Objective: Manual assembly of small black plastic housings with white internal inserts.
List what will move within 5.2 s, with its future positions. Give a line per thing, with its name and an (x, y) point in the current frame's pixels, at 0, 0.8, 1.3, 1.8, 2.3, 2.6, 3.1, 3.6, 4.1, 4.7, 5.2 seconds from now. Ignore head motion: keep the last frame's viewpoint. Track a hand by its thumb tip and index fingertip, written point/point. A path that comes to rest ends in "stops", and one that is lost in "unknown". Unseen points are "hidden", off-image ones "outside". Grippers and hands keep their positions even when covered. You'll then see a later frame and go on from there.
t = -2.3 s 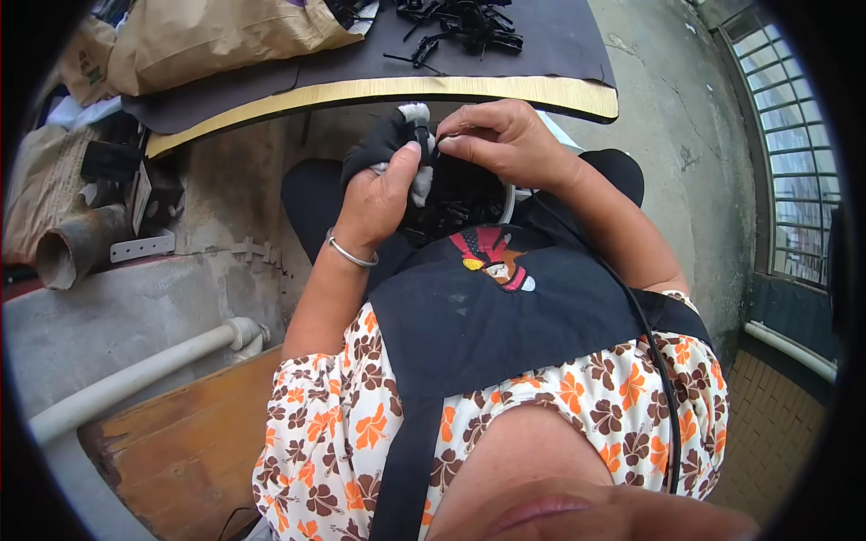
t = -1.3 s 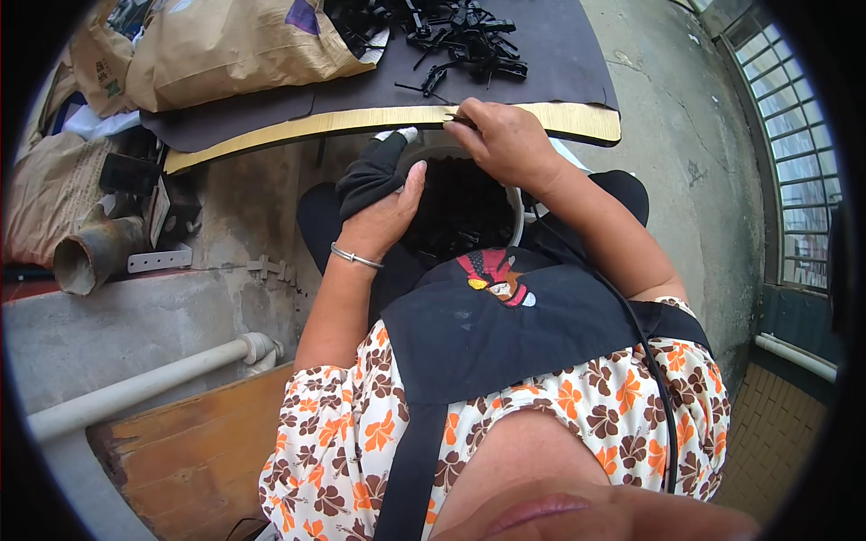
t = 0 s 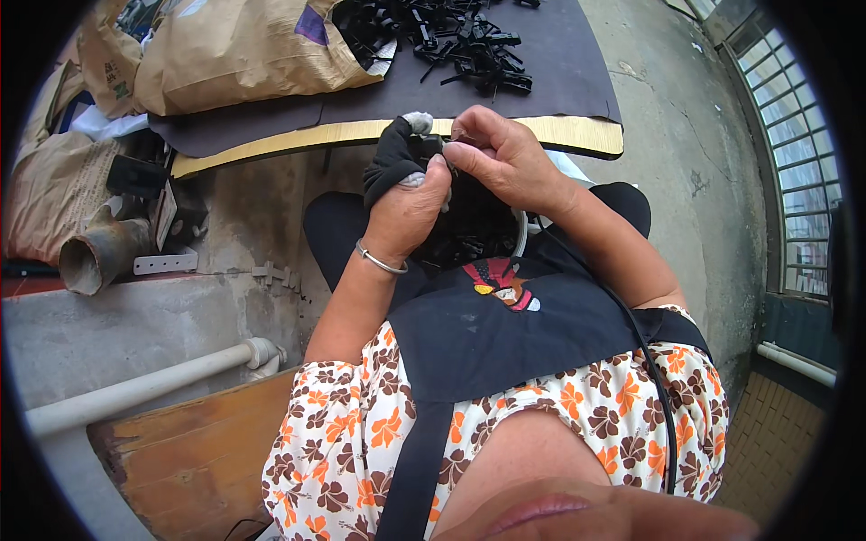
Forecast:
black plastic housing: (429, 146) (447, 156) (430, 141) (444, 158) hidden hidden hidden hidden hidden hidden hidden
black plastic housing: (516, 83) (516, 83) (516, 83) (516, 83) (516, 83) (509, 88) (509, 99) stops
black plastic housing: hidden hidden hidden hidden hidden hidden hidden (435, 84) (450, 141) (459, 146) (459, 159)
left hand: (443, 157)/(436, 130) (452, 167)/(450, 135) (438, 150)/(433, 121) (444, 169)/(455, 154) (444, 178)/(436, 147) (435, 153)/(433, 130) (478, 118)/(477, 91) (431, 95)/(425, 80) (420, 112)/(443, 136) (427, 126)/(455, 146) (456, 153)/(454, 119)
right hand: (452, 143)/(457, 138) (450, 162)/(459, 167) (472, 165)/(467, 162) (458, 170)/(465, 176) (487, 134)/(498, 137) (517, 99)/(527, 82) (521, 109)/(524, 92) (512, 112)/(519, 89) (477, 179)/(483, 166) (472, 187)/(462, 175) (464, 176)/(465, 157)

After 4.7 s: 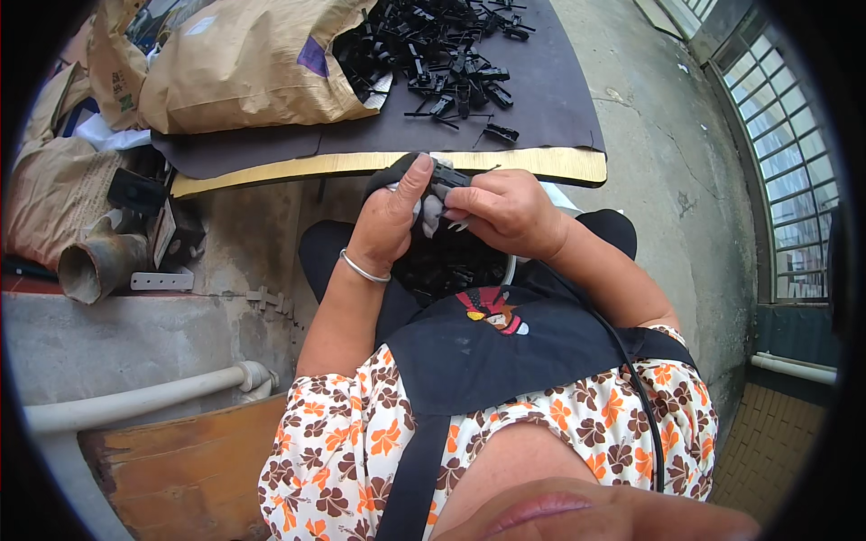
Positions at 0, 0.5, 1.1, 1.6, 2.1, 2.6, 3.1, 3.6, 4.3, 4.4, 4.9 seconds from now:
black plastic housing: (501, 133) (501, 133) (501, 133) (501, 133) (501, 133) (501, 133) (501, 133) (501, 133) (464, 174) (445, 166) (447, 176)
black plastic housing: (449, 177) (449, 189) (441, 175) (457, 181) (423, 166) (431, 171) (442, 188) hidden hidden hidden hidden
left hand: (420, 157)/(446, 176) (446, 183)/(445, 151) (448, 189)/(448, 160) (461, 193)/(458, 158) (429, 180)/(434, 145) (433, 183)/(436, 148) (446, 202)/(459, 196) (437, 203)/(431, 179) (467, 197)/(473, 167) (447, 170)/(448, 136) (451, 192)/(452, 164)
right hand: (462, 216)/(452, 204) (454, 206)/(455, 188) (460, 178)/(468, 183) (458, 182)/(460, 195) (468, 186)/(461, 178) (476, 195)/(473, 185) (461, 196)/(471, 202) (481, 161)/(495, 163) (471, 177)/(476, 165) (466, 197)/(470, 167) (457, 190)/(469, 194)

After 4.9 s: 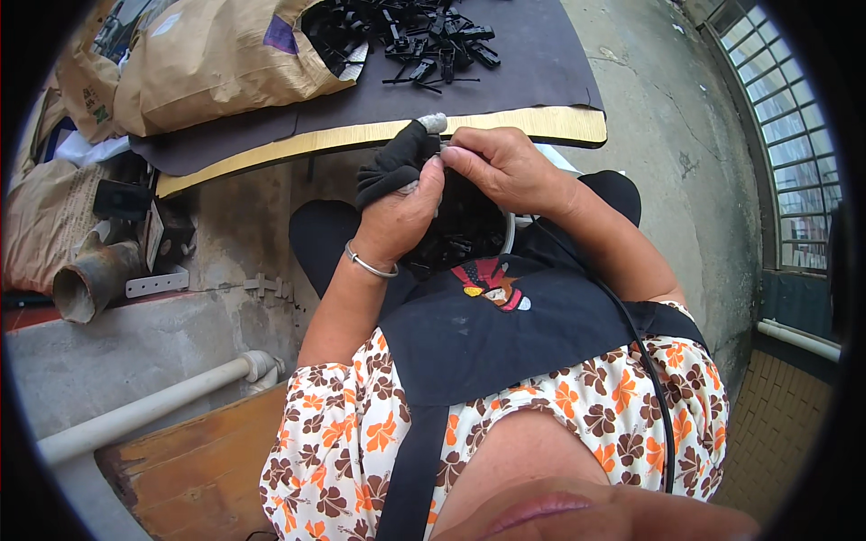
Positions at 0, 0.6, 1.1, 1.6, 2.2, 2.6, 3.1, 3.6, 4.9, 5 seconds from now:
black plastic housing: (424, 70) (424, 70) (424, 70) (424, 70) (424, 70) (424, 70) (448, 93) (455, 124) (418, 127) (404, 122)
black plastic housing: (448, 66) (448, 66) (448, 66) (448, 66) (448, 66) (453, 81) (444, 86) (434, 92) stops
left hand: (438, 162)/(437, 133) (442, 165)/(437, 130) (432, 163)/(435, 135) (439, 163)/(447, 154) (431, 161)/(429, 154) (424, 135)/(417, 114) (456, 103)/(441, 78) (459, 144)/(462, 114) (430, 137)/(429, 114) (422, 136)/(420, 112)
right hand: (444, 160)/(458, 162) (441, 156)/(443, 168) (453, 156)/(452, 155) (440, 159)/(450, 168) (432, 136)/(442, 148) (478, 110)/(481, 106) (478, 133)/(468, 119) (455, 123)/(461, 137) (450, 159)/(444, 150) (457, 162)/(450, 152)

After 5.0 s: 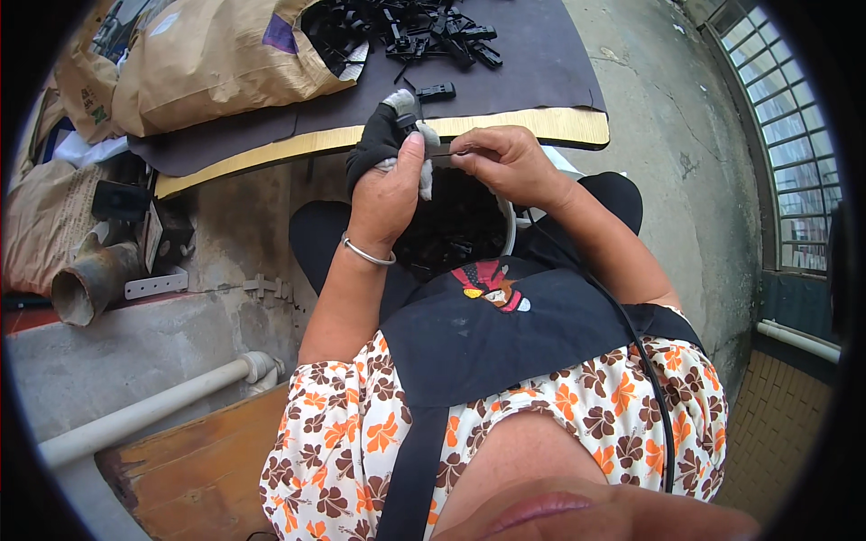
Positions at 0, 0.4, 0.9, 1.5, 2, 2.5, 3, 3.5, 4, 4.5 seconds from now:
black plastic housing: (407, 123) (433, 145) (423, 147) hidden hidden hidden hidden hidden hidden hidden
black plastic housing: (436, 92) (436, 92) (436, 92) (426, 116) (434, 131) (431, 134) (427, 143) (423, 145) (401, 130) (422, 140)
left hand: (424, 137)/(422, 113) (437, 156)/(448, 137) (431, 157)/(436, 144) (383, 136)/(399, 122) (433, 141)/(436, 113) (444, 149)/(435, 114) (432, 149)/(429, 119) (428, 148)/(425, 119) (409, 140)/(411, 114) (425, 152)/(434, 130)
right hand: (459, 163)/(452, 153) (447, 148)/(458, 150) (429, 149)/(437, 162) (447, 120)/(430, 93) (438, 159)/(448, 143) (444, 141)/(453, 149) (429, 139)/(436, 149) (425, 138)/(431, 148) (445, 164)/(442, 157) (445, 160)/(449, 156)

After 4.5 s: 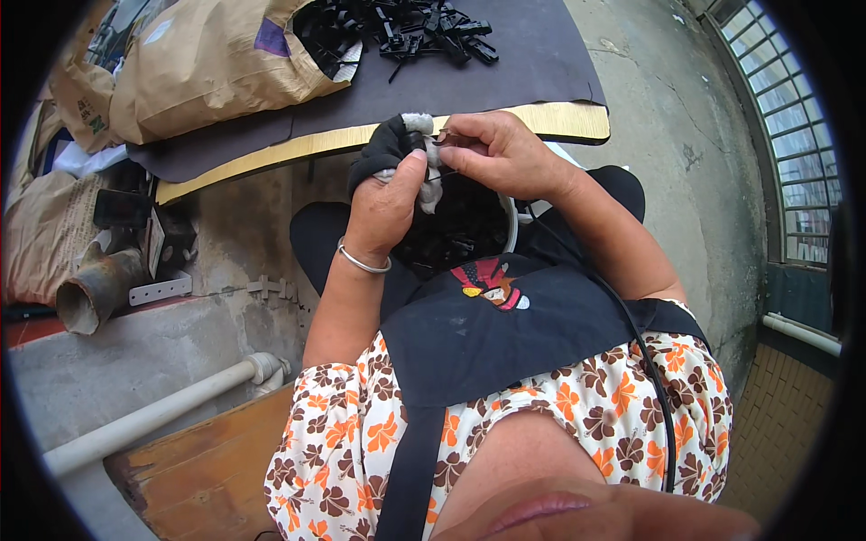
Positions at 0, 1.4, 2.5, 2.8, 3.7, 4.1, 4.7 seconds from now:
black plastic housing: (482, 50) (486, 47) (468, 69) (440, 152) (429, 146) (435, 137) (438, 150)
left hand: (420, 152)/(430, 129) (423, 166)/(415, 143) (420, 158)/(406, 141) (424, 142)/(443, 134) (437, 144)/(433, 119) (441, 143)/(441, 119) (449, 167)/(459, 146)
right hand: (441, 159)/(445, 155) (484, 48)/(499, 42) (459, 79)/(478, 72) (467, 150)/(444, 125) (470, 169)/(453, 160) (469, 159)/(457, 151) (452, 144)/(465, 145)

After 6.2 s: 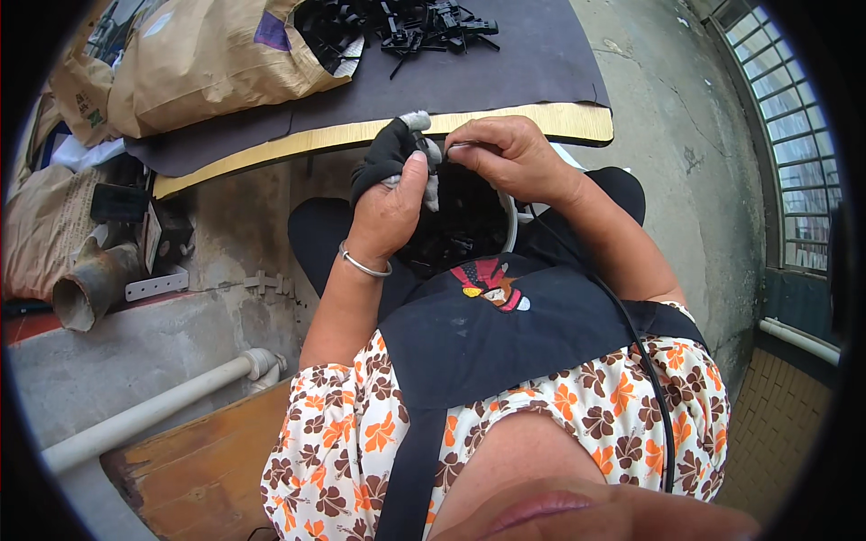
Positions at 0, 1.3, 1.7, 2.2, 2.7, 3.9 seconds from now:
black plastic housing: (479, 27) (483, 31) (488, 71) (448, 145) (442, 145) (438, 150)
left hand: (419, 152)/(420, 126) (426, 162)/(417, 142) (427, 150)/(430, 141) (408, 140)/(447, 127) (451, 160)/(450, 125) (435, 156)/(439, 122)
right hand: (452, 155)/(450, 149) (483, 35)/(482, 16) (493, 86)/(482, 61) (485, 156)/(438, 125) (443, 144)/(460, 135) (437, 144)/(439, 161)

